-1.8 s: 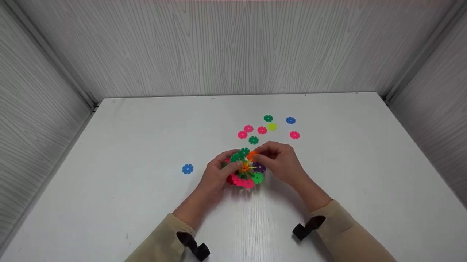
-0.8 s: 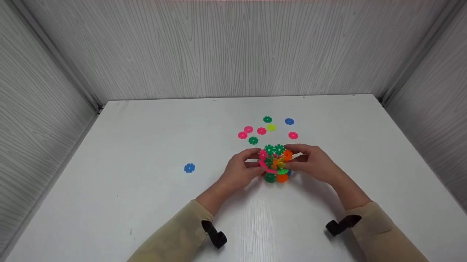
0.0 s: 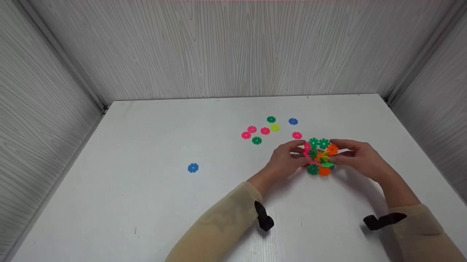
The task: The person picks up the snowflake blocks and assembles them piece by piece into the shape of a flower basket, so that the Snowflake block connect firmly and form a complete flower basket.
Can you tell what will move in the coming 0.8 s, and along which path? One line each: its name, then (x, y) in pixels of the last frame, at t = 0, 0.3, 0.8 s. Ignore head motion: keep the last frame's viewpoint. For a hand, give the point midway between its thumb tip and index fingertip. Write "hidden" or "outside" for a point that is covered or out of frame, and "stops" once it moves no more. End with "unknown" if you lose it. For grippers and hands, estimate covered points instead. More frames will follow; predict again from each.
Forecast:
left hand: (305, 147) (311, 145) (265, 132)
right hand: (326, 146) (332, 145) (333, 130)

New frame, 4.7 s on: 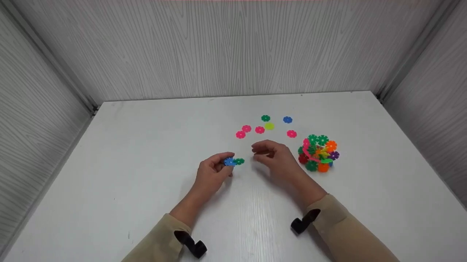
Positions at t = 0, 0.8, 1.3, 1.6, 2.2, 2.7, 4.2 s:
blue snowflake block: (230, 162) (224, 160) (228, 160) (231, 162) (231, 166) hidden (214, 160)
green snowflake block: (239, 162) (233, 161) (237, 159) (240, 161) (239, 164) (240, 168) (225, 155)
pink snowflake block: (260, 130) (257, 133) (260, 153) (255, 160) (248, 162) (249, 167) (233, 153)
left hand: (231, 157) (224, 154) (229, 155) (232, 157) (236, 162) (237, 167) (222, 153)
right hand: (250, 149) (254, 130) (254, 152) (250, 155) (244, 156) (244, 161) (238, 138)

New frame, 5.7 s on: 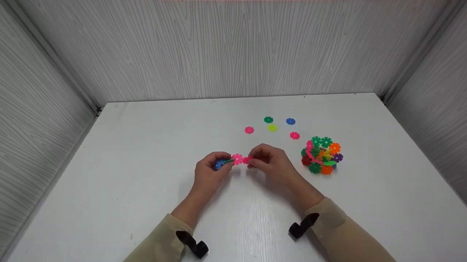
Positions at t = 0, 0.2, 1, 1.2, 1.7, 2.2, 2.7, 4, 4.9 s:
pink snowflake block: (247, 160) (247, 159) (248, 161) (247, 161) (242, 155) (238, 153) (239, 153) (240, 159) (242, 164)
pink snowflake block: (249, 130) (249, 130) (249, 130) (249, 130) (249, 130) (249, 130) (248, 141) (250, 158) (248, 163)
right hand: (245, 157) (246, 156) (247, 157) (247, 158) (248, 147) (247, 126) (243, 136) (246, 153) (246, 157)

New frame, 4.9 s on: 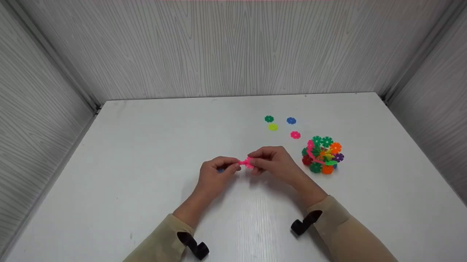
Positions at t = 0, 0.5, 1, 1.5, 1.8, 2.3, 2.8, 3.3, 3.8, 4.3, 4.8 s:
blue snowflake block: (220, 170) (221, 169) (219, 169) (219, 169) (216, 167) (217, 167) (218, 167) (220, 166) (223, 166) (219, 166) (232, 197)
green snowflake block: hidden hidden hidden hidden hidden hidden (223, 164) (225, 163) (226, 160) (223, 163) (234, 189)
pink snowflake block: hidden hidden hidden hidden hidden hidden (229, 160) (230, 157) (230, 152) (227, 158) (236, 179)
pink snowflake block: (242, 163) (242, 161) (241, 161) (241, 159) (237, 157) (236, 156) (236, 156) (237, 153) (237, 148) (235, 155) (240, 173)
pink snowflake block: (249, 163) (249, 161) (249, 160) (248, 158) (244, 156) (243, 155) (244, 154) (244, 151) (244, 145) (243, 153) (245, 165)
yellow snowflake block: (273, 127) (273, 127) (273, 127) (273, 127) (272, 127) (271, 127) (263, 131) (263, 135) (264, 144) (256, 153) (251, 161)
left hand: (237, 160) (237, 158) (236, 158) (235, 157) (231, 154) (230, 154) (231, 154) (231, 153) (232, 152) (232, 153) (239, 159)
right hand: (246, 156) (247, 153) (247, 154) (249, 149) (264, 129) (268, 123) (262, 125) (258, 132) (257, 141) (251, 148) (246, 155)

